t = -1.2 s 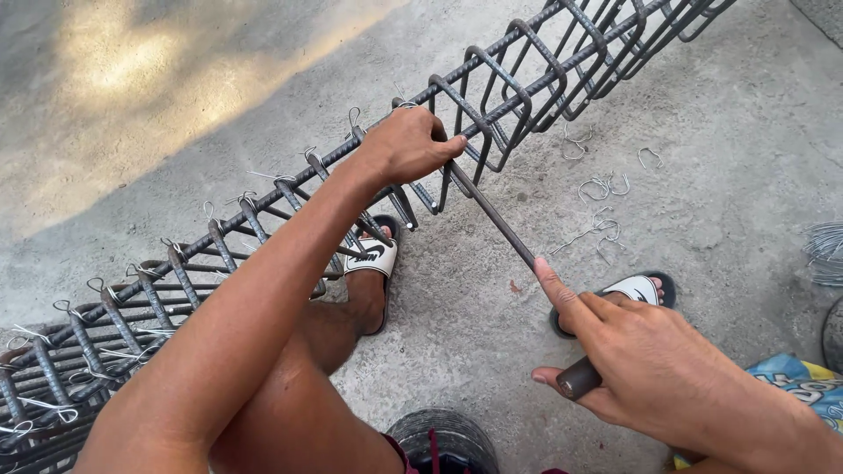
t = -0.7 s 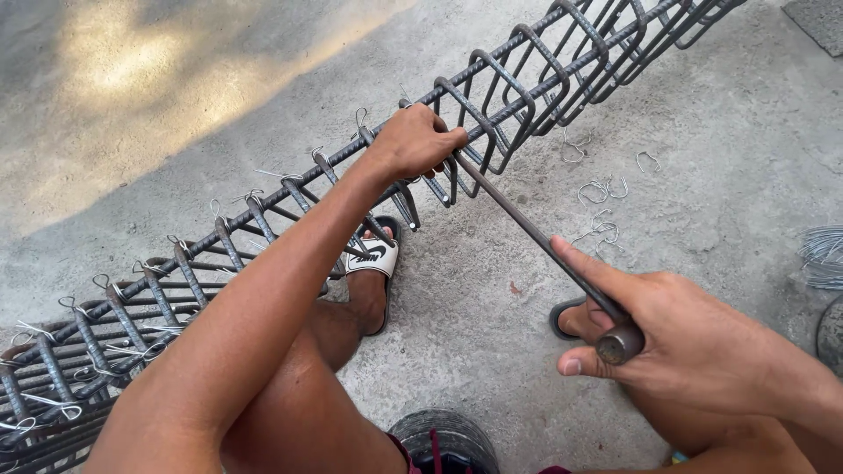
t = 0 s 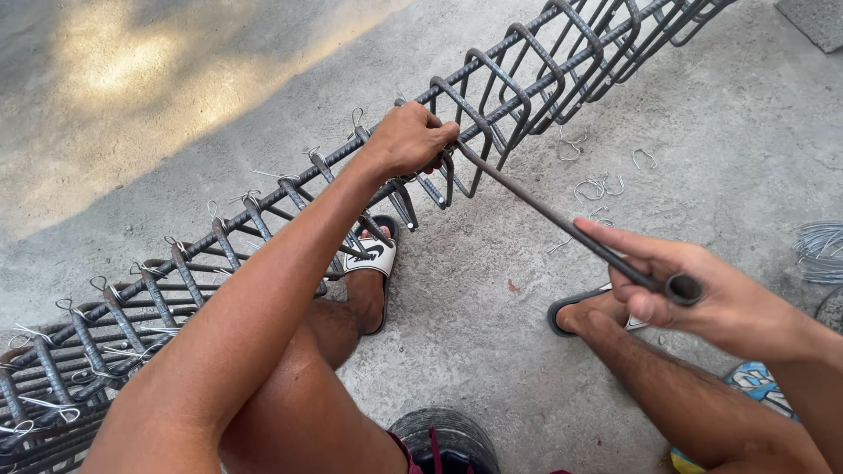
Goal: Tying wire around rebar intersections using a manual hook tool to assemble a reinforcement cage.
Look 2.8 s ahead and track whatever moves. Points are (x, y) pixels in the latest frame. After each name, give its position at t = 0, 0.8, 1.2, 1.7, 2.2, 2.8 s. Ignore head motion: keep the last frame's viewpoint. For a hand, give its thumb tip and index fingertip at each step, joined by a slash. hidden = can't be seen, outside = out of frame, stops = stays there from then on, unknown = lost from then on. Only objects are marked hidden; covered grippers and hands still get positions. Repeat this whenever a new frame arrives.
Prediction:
metal rebar tying hook tool: (560, 221) (569, 203) (558, 213) (541, 203) (531, 202) (527, 211)
left hand: (457, 129)/(448, 156) (460, 128)/(441, 161) (459, 128)/(440, 161) (456, 122)/(453, 147) (459, 121)/(465, 142) (452, 123)/(460, 138)
right hand: (618, 297)/(576, 232) (663, 229)/(609, 212) (635, 279)/(615, 239) (602, 272)/(613, 260) (564, 250)/(597, 278) (568, 253)/(589, 287)

